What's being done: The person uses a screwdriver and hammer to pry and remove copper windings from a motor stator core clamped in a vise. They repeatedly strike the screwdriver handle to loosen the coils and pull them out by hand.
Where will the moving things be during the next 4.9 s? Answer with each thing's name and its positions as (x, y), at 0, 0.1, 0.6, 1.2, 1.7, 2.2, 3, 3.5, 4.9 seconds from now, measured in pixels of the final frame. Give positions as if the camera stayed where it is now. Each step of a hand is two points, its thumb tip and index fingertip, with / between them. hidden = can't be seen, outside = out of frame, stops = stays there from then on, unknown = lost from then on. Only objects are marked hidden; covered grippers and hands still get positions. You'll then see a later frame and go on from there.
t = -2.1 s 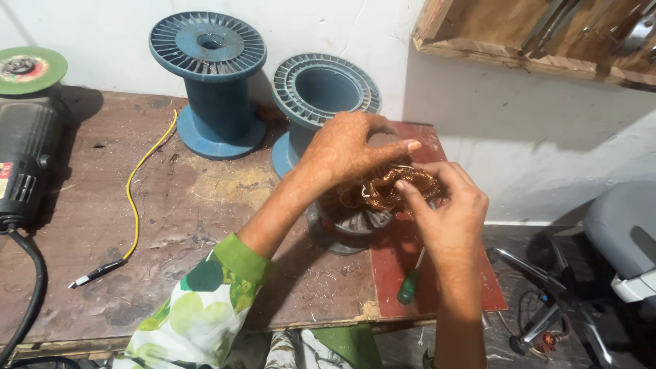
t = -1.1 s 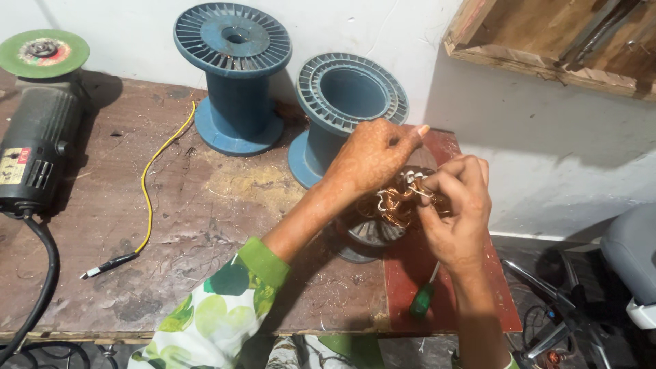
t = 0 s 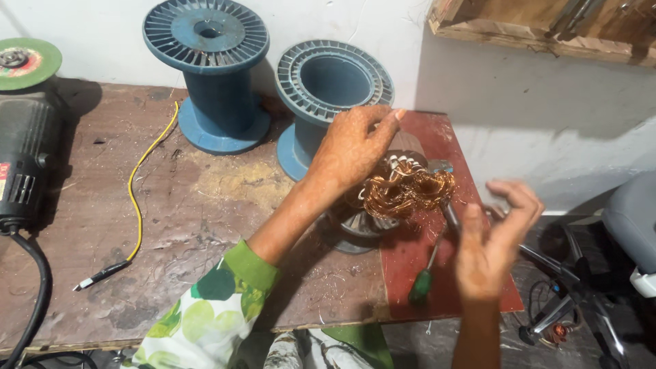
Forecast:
motor stator with copper windings: (398, 176) (400, 177) (398, 171) (393, 172) (405, 170) (390, 171) (394, 183) (390, 185) (385, 163)
green-handled screwdriver: (425, 273) (425, 273) (474, 240) (501, 215) (499, 172) (512, 147) (447, 129) (480, 185) (467, 270)
left hand: (401, 113)/(392, 128) (406, 112)/(401, 117) (407, 108)/(392, 133) (398, 124)/(393, 126) (428, 121)/(419, 129) (438, 130)/(410, 141) (405, 135)/(389, 157) (414, 119)/(396, 145) (395, 107)/(375, 122)
right hand: (465, 206)/(483, 189) (441, 225)/(462, 211) (464, 242)/(473, 215) (498, 226)/(490, 201) (505, 182)/(488, 168) (515, 124)/(514, 115) (460, 56)/(447, 86) (486, 139)/(466, 147) (480, 272)/(468, 272)

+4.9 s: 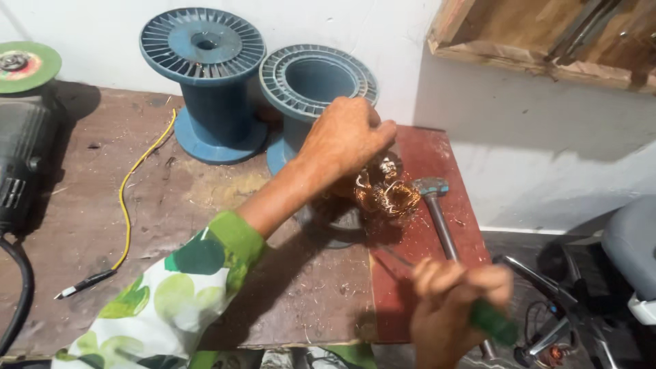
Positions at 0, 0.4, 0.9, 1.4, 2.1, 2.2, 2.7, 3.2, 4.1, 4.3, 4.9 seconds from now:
motor stator with copper windings: (379, 179) (381, 175) (378, 176) (377, 177) (378, 181) (381, 179) (381, 172) (379, 174) (374, 172) (372, 176) (354, 180)
green-handled screwdriver: (456, 294) (443, 262) (380, 208) (377, 212) (584, 160) (567, 135) (430, 138) (434, 245) (521, 159) (517, 195) (476, 206)
left hand: (391, 124)/(371, 138) (412, 116)/(380, 144) (423, 153)/(383, 154) (401, 138)/(381, 148) (390, 133)/(376, 147) (384, 129)/(376, 141) (382, 115)/(369, 139) (388, 118)/(376, 137) (342, 133)/(340, 152) (343, 128)/(352, 148) (346, 135)/(352, 144)
right hand: (469, 297)/(458, 295) (450, 236)/(442, 246) (357, 203)/(379, 195) (360, 212)/(369, 211) outside/(606, 155) outside/(600, 131) (497, 95)/(458, 108) (460, 249)/(444, 279) (607, 113)/(551, 170) (599, 165)/(551, 207) (557, 189)/(507, 221)

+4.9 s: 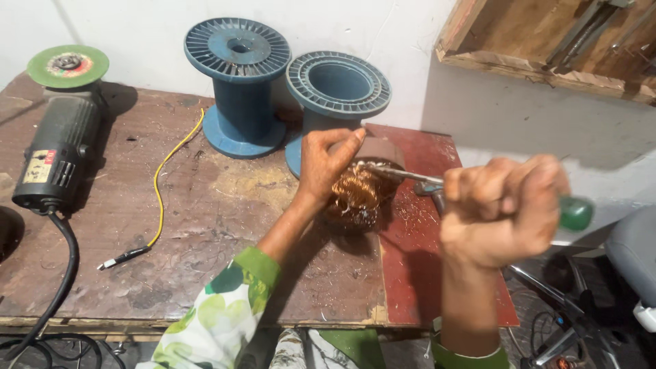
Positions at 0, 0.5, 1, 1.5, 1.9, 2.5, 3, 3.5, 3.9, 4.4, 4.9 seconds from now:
motor stator with copper windings: (367, 176) (384, 188) (378, 178) (378, 177) (381, 178) (383, 175) (392, 187) (397, 187) (392, 177) (388, 181) (398, 197)
green-handled screwdriver: (482, 193) (495, 107) (520, 131) (516, 129) (505, 130) (491, 92) (511, 121) (480, 98) (522, 136) (489, 248) (507, 130)
left hand: (361, 134)/(366, 143) (385, 142)/(386, 149) (369, 138)/(375, 150) (368, 137)/(370, 154) (371, 138)/(377, 150) (368, 135)/(371, 134) (384, 149)/(387, 152) (390, 154)/(389, 147) (381, 140)/(385, 147) (377, 134)/(384, 145) (396, 157)/(395, 155)
right hand: (555, 174)/(511, 207) (592, 81)/(555, 59) (652, 122)/(571, 108) (624, 138)/(540, 122) (609, 128)/(518, 137) (588, 46)/(531, 58) (620, 87)/(558, 95) (536, 25)/(487, 60) (650, 111)/(563, 110) (583, 321)/(539, 252) (596, 68)/(537, 88)

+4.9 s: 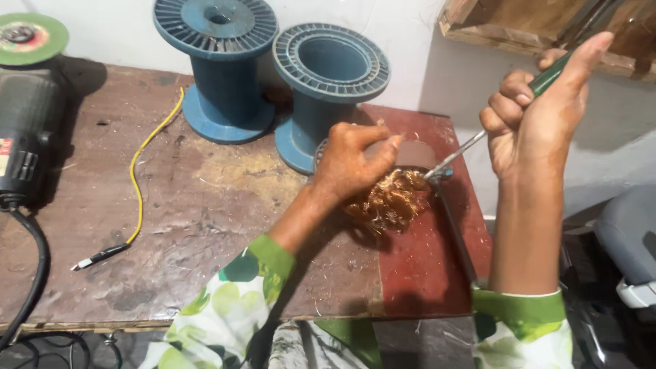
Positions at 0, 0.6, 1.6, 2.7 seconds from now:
motor stator with copper windings: (395, 182) (402, 199) (393, 183) (385, 173)
green-handled screwdriver: (512, 111) (471, 113) (470, 131) (471, 126)
left hand: (394, 141)/(392, 138) (418, 165)/(415, 163) (389, 145)/(390, 138) (384, 119)/(378, 141)
right hand: (617, 42)/(547, 65) (509, 34)/(467, 69) (544, 75)/(482, 95) (549, 61)/(489, 88)

